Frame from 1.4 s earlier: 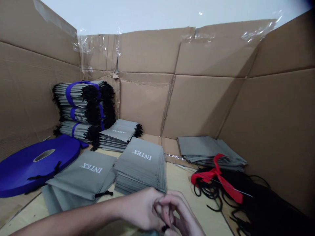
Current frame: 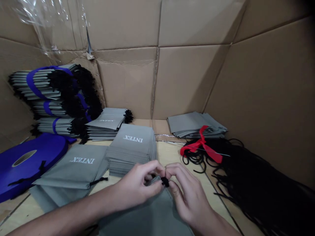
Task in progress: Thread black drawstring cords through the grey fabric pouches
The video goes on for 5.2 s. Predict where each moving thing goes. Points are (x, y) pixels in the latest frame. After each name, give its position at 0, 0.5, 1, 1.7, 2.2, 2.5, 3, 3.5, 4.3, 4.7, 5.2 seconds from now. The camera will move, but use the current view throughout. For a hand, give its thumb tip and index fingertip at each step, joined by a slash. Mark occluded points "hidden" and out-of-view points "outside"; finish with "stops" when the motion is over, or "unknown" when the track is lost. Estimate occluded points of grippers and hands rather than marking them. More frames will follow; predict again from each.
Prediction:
grey INTEX fabric pouch: (148, 218) (150, 218) (142, 215) (142, 213) (145, 212) (146, 212) (141, 210) (140, 211) (133, 217) stops
black drawstring cord: (165, 182) (165, 179) (159, 173) (158, 172) (159, 170) (160, 169) (160, 168) (161, 173) (162, 173) (160, 173) (166, 173)
left hand: (162, 183)/(164, 180) (159, 186)/(165, 190) (160, 176)/(156, 176) (159, 176)/(156, 175) (158, 171)/(156, 175) (155, 170)/(160, 172) (157, 169)/(161, 169) (158, 174)/(159, 177) (161, 177)/(157, 183) (162, 177)/(155, 187) (162, 176)/(158, 188)
right hand: (170, 180)/(166, 182) (168, 178)/(166, 180) (161, 172)/(162, 176) (160, 167)/(159, 171) (164, 165)/(162, 167) (166, 164)/(165, 164) (166, 164)/(163, 163) (161, 174)/(157, 172) (168, 167)/(161, 159) (157, 176)/(165, 186) (171, 167)/(184, 180)

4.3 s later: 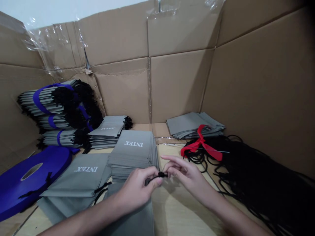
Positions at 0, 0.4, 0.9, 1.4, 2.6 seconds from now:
grey INTEX fabric pouch: (135, 220) (135, 220) (135, 217) (126, 214) (123, 217)
left hand: (160, 179)/(158, 185) (162, 178)/(156, 189) (161, 177)/(159, 190) (162, 172)/(160, 184) (162, 180)/(160, 178)
right hand: (167, 168)/(160, 161) (156, 177)/(166, 187) (168, 167)/(182, 180) (171, 155)/(168, 173) (160, 173)/(167, 186)

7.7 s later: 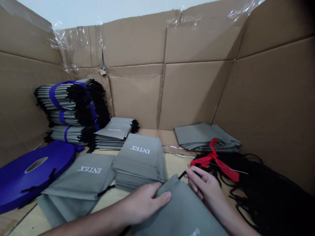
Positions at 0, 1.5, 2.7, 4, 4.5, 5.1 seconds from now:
grey INTEX fabric pouch: (180, 215) (196, 231) (198, 232) (198, 235) outside (199, 234)
black drawstring cord: (183, 174) (193, 176) (196, 180) (197, 177) (198, 178) (196, 176)
left hand: (170, 193)/(169, 197) (173, 201)/(169, 209) (175, 201)/(168, 212) (172, 202)/(170, 211) (171, 205)/(169, 209) (169, 205)/(166, 208)
right hand: (184, 168)/(184, 178) (195, 176)/(191, 171) (199, 181)/(197, 181) (202, 173)/(200, 174) (203, 171)/(206, 172) (200, 164)/(197, 166)

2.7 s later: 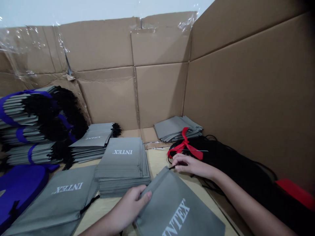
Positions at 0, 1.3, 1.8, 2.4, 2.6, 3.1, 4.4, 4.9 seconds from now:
grey INTEX fabric pouch: (176, 210) (177, 212) (179, 212) (179, 211) (179, 209) (179, 205) (182, 205) (183, 205)
black drawstring cord: (173, 167) (173, 163) (174, 164) (174, 163) (174, 161) (175, 160) (174, 162) (176, 164)
left hand: (156, 190)/(152, 202) (154, 192)/(155, 200) (153, 195)/(153, 199) (152, 195)/(151, 198) (152, 188)/(150, 200) (144, 186)/(141, 201) (150, 201)/(141, 213) (150, 201)/(140, 211)
right hand: (175, 166)/(174, 167) (176, 159)/(175, 160) (177, 157)/(179, 158) (176, 152)/(174, 154) (176, 151)/(174, 152) (179, 150)/(177, 152) (176, 151)/(175, 153) (174, 154)/(173, 157)

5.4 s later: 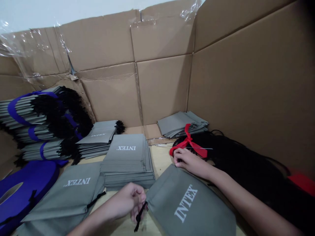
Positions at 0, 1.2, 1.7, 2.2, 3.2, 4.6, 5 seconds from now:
grey INTEX fabric pouch: (186, 201) (186, 204) (185, 203) (186, 205) (187, 207) (186, 209) (188, 211)
right hand: (177, 164)/(178, 166) (181, 157)/(178, 162) (184, 157)/(184, 158) (187, 154)/(181, 153) (188, 157)/(183, 154) (188, 163)/(188, 165) (190, 164)/(191, 165)

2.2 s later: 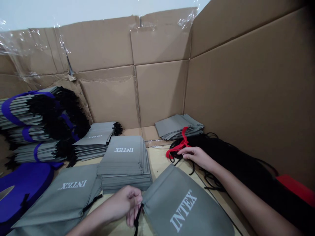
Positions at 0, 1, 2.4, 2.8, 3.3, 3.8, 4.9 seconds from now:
grey INTEX fabric pouch: (182, 206) (183, 208) (182, 210) (184, 212) (184, 213) (184, 212) (162, 204)
black drawstring cord: (138, 216) (137, 216) (137, 217) (137, 220) (137, 221) (137, 220) (119, 216)
left hand: (149, 195)/(139, 208) (148, 194)/(139, 209) (149, 196)/(138, 210) (148, 198)/(138, 211) (148, 198)/(138, 212) (148, 198)/(138, 212) (129, 199)/(118, 207)
right hand: (183, 156)/(178, 155) (185, 159)/(180, 156) (185, 165)/(184, 166) (186, 166)/(187, 167) (187, 161)/(184, 157) (188, 164)/(188, 164) (183, 163)/(182, 166)

